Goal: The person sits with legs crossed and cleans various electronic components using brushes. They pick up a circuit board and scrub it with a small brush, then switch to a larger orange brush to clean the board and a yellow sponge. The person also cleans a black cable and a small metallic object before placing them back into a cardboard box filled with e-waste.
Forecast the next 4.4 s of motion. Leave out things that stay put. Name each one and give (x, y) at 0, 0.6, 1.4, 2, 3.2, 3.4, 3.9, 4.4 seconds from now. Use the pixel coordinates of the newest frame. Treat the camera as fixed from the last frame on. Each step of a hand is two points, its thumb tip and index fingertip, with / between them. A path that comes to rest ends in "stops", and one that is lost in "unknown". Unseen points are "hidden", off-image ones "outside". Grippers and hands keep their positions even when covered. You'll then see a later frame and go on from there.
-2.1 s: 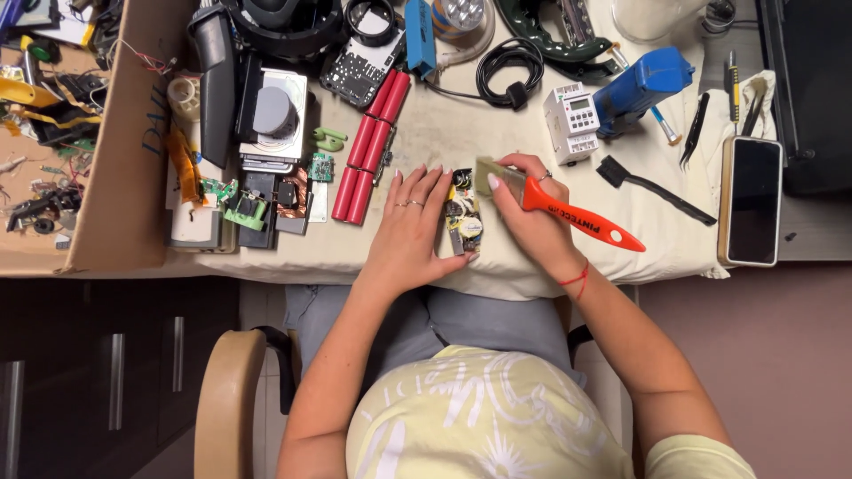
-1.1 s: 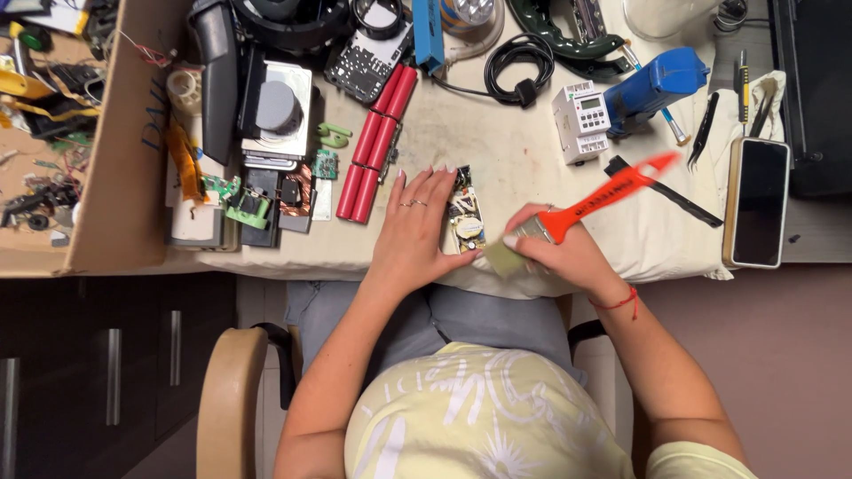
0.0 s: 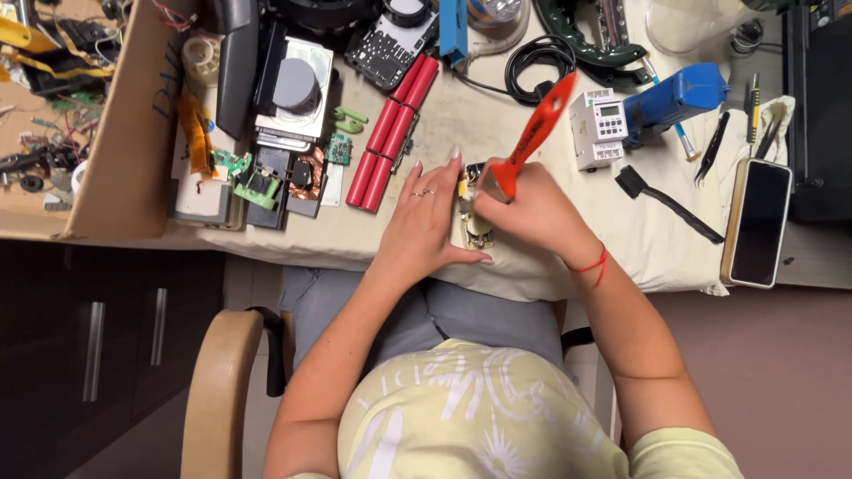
orange-handled paintbrush: (524, 146) (553, 261) (552, 275) (536, 260) (586, 229) (572, 222) (571, 228) (527, 197)
left hand: (485, 259)/(455, 155) (483, 269)/(467, 160) (469, 261)/(462, 172) (471, 261)/(465, 174) (472, 260)/(467, 180) (471, 261)/(467, 181) (480, 264)/(466, 169) (475, 266)/(459, 167)
right hand: (473, 199)/(476, 199) (502, 254)/(498, 247) (491, 263)/(499, 252) (484, 252)/(491, 248) (504, 245)/(508, 234) (510, 248)/(515, 240) (510, 241)/(514, 233) (465, 212)/(468, 198)

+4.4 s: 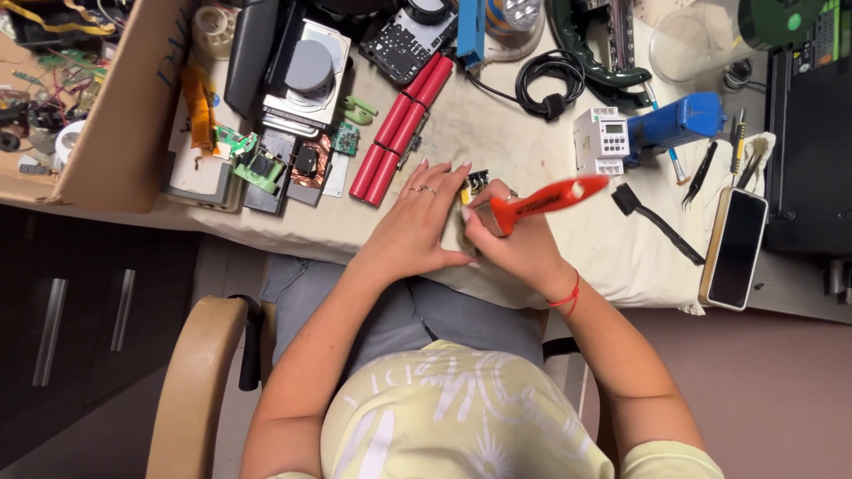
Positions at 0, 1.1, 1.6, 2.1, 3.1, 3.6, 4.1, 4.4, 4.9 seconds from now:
orange-handled paintbrush: (532, 205) (521, 120) (534, 136) (570, 117) (578, 102) (553, 108) (563, 101) (560, 113) (560, 96)
small circuit board with white glue: (473, 197) (479, 214) (478, 215) (477, 212) (474, 203) (464, 188) stops
left hand: (474, 268)/(469, 168) (476, 265)/(461, 151) (483, 266)/(460, 154) (485, 268)/(465, 153) (499, 247)/(462, 168) (443, 225)/(463, 172) (451, 225)/(460, 171) (453, 214)/(454, 166) (455, 212)/(461, 170)
right hand: (469, 214)/(474, 200) (458, 143)/(464, 135) (485, 180)/(486, 168) (493, 152)/(499, 146) (486, 133)/(490, 120) (495, 169)/(491, 159) (483, 142)/(485, 131) (481, 137)/(484, 127) (480, 135)/(485, 126)

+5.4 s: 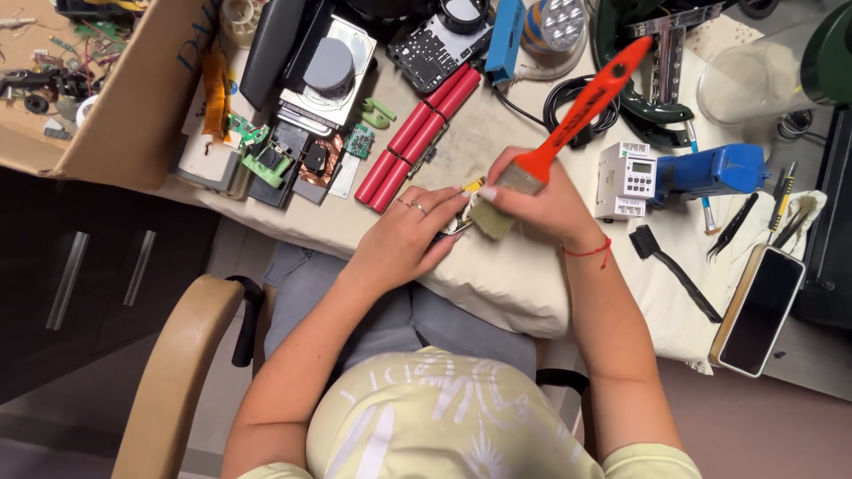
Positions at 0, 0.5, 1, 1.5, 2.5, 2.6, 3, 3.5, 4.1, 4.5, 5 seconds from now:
orange-handled paintbrush: (558, 140) (581, 173) (560, 194) (539, 186) (520, 207) (580, 153) (644, 137) (644, 136) (629, 148) (611, 137) (613, 141)
small circuit board with white glue: (462, 213) (457, 213) (456, 217) (451, 219) (452, 205) (454, 212) (467, 185) (452, 42) (432, 39) stops
left hand: (454, 231)/(466, 198) (451, 226)/(450, 190) (449, 229)/(453, 196) (444, 230)/(447, 196) (441, 233)/(441, 197) (447, 233)/(445, 200) (458, 212)/(454, 180) (448, 80)/(441, 28) outside outside outside
right hand: (484, 189)/(489, 174) (480, 170)/(488, 162) (464, 194)/(467, 188) (466, 207)/(470, 201) (454, 231)/(456, 219) (477, 181)/(479, 171) (545, 105)/(550, 112) (554, 106)/(560, 109) (549, 108)/(555, 113) (542, 101)/(547, 105) (541, 104)/(546, 106)

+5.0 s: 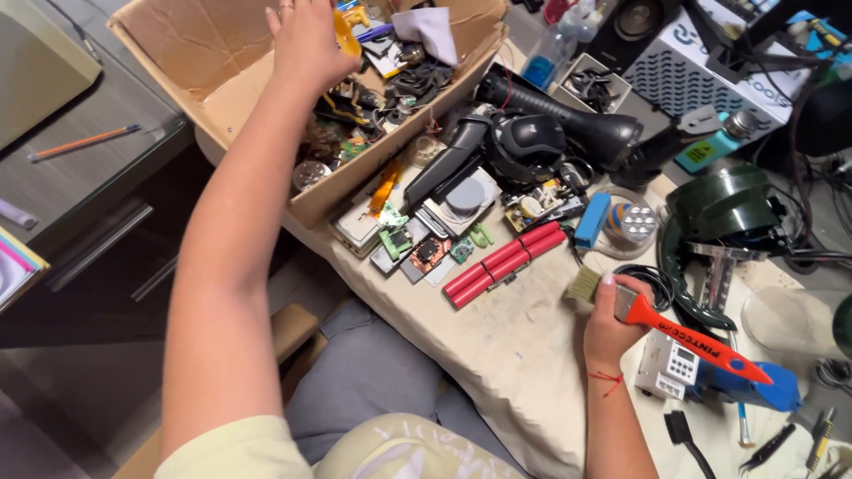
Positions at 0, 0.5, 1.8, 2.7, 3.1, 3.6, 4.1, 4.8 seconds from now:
orange-handled paintbrush: (666, 326) (675, 314) (672, 329) (670, 327) (621, 373) (613, 404) (640, 370) (650, 355)
yellow plastic cap: (345, 36) (551, 261) (561, 314) (556, 292) (552, 282) (556, 282) (544, 285) (554, 306)
left hand: (359, 71)/(328, 6) (540, 293)/(554, 228) (556, 348)/(564, 287) (540, 289)/(573, 291) (539, 289)/(564, 280) (545, 294)/(557, 279) (552, 316)/(546, 262) (562, 336)/(557, 273)
right hand: (611, 278)/(615, 281) (633, 289)/(627, 292) (621, 287)/(619, 286) (636, 285)/(624, 286) (596, 307)/(596, 303) (572, 335)/(570, 326) (594, 312)/(587, 313) (603, 301)/(597, 301)

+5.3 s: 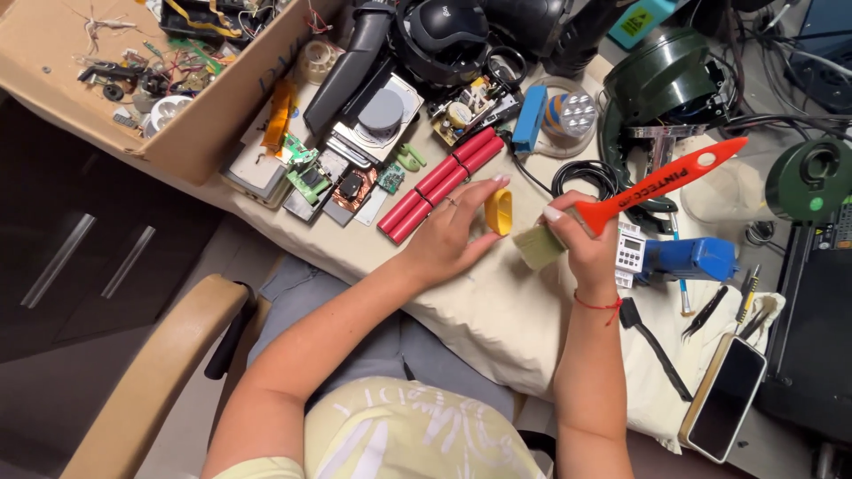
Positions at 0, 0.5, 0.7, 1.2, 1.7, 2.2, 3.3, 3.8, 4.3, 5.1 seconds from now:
orange-handled paintbrush: (626, 200) (592, 219) (596, 256) (575, 236) (627, 184) (610, 208) (603, 208) (604, 213) (600, 212) (594, 208)
yellow plastic cap: (499, 212) (507, 235) (506, 230) (493, 213) (503, 219) hidden (523, 101) stops
left hand: (508, 234)/(504, 182) (514, 266)/(509, 193) (517, 261)/(503, 186) (507, 239)/(484, 182) (513, 235)/(515, 199) (510, 123)/(552, 72) outside outside outside outside
right hand: (545, 208)/(543, 212) (526, 197)/(526, 196) (549, 200)/(553, 198) (520, 202)/(520, 206) (552, 202)/(553, 202) (556, 186)/(553, 192) (552, 187)/(549, 191) (551, 188)/(549, 192) (549, 190)/(546, 194) (541, 184)/(538, 191)

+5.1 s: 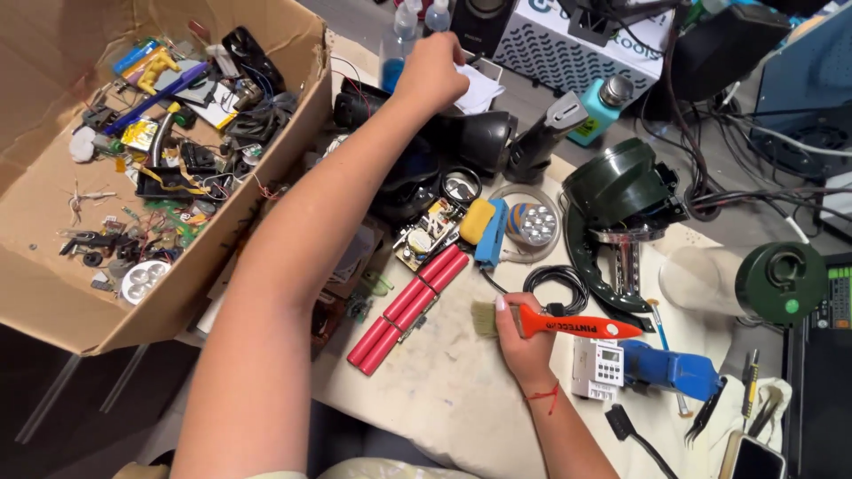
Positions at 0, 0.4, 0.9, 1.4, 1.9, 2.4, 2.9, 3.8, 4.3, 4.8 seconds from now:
orange-handled paintbrush: (556, 323) (560, 311) (562, 307) (558, 303) (554, 303) (581, 320) (624, 333) (601, 347) stops
black plastic casing piece: (250, 56) (250, 56) (250, 56) (245, 67) (241, 79) (479, 170) (498, 303) (499, 290) (497, 299) (499, 299)
right hand: (501, 302)/(500, 306) (504, 296)/(503, 296) (504, 290)/(505, 295) (504, 290)/(505, 296) (501, 291)/(502, 296) (525, 293)/(523, 295) (606, 310)/(590, 298) (541, 324)/(536, 316) (557, 322)/(552, 313) (548, 320)/(543, 310)

